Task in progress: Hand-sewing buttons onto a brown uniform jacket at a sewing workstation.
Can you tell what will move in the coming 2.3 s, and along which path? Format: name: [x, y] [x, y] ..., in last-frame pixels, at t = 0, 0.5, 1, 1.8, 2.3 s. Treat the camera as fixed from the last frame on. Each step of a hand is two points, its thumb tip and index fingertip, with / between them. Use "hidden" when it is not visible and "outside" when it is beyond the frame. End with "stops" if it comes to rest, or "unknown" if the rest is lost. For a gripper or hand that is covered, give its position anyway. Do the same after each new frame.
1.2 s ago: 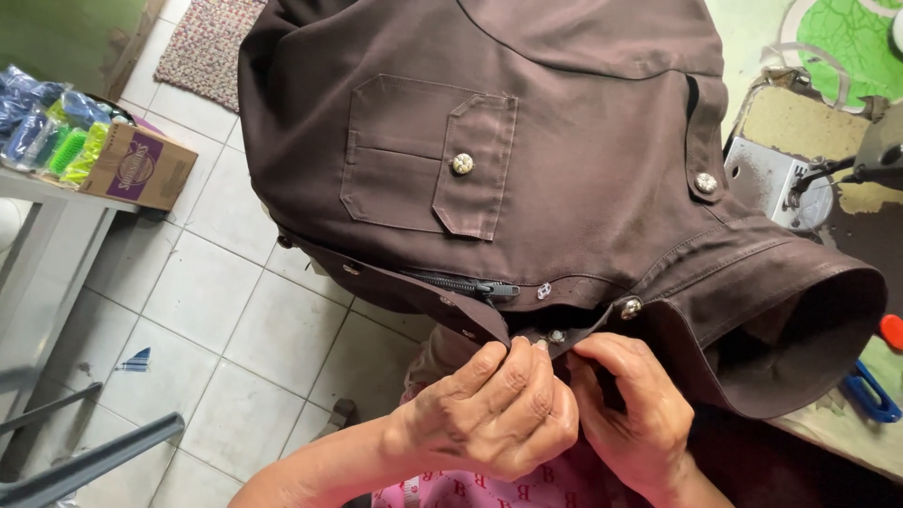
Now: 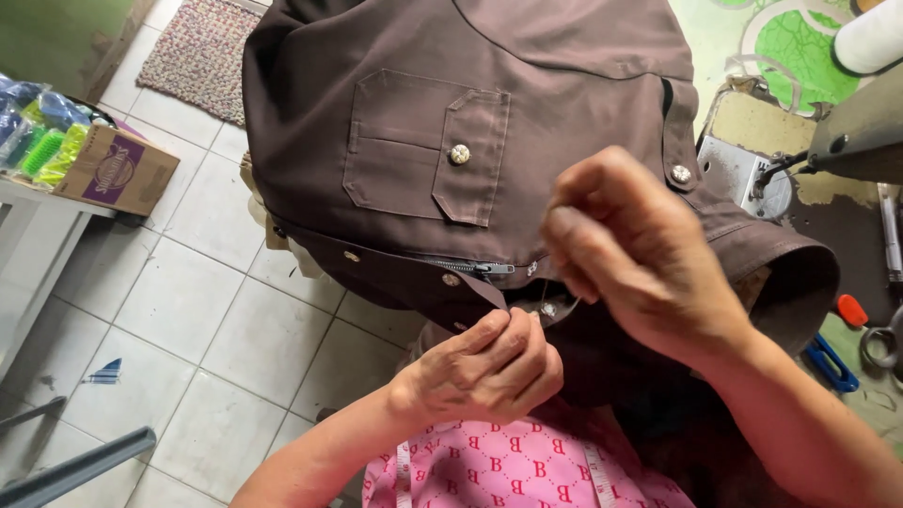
brown uniform jacket: [515, 176] [511, 179] [517, 183] [543, 172] [534, 164]
sewing needle with thread: [547, 275] [624, 353] [611, 421] [676, 269] [710, 349]
left hand: [537, 349]/[541, 348] [504, 327]/[511, 315] [542, 325]/[532, 304] [598, 258]/[582, 237] [586, 270]/[581, 259]
right hand: [556, 221]/[564, 221] [688, 343]/[683, 333] [632, 453]/[642, 449] [703, 283]/[701, 277] [740, 372]/[769, 360]

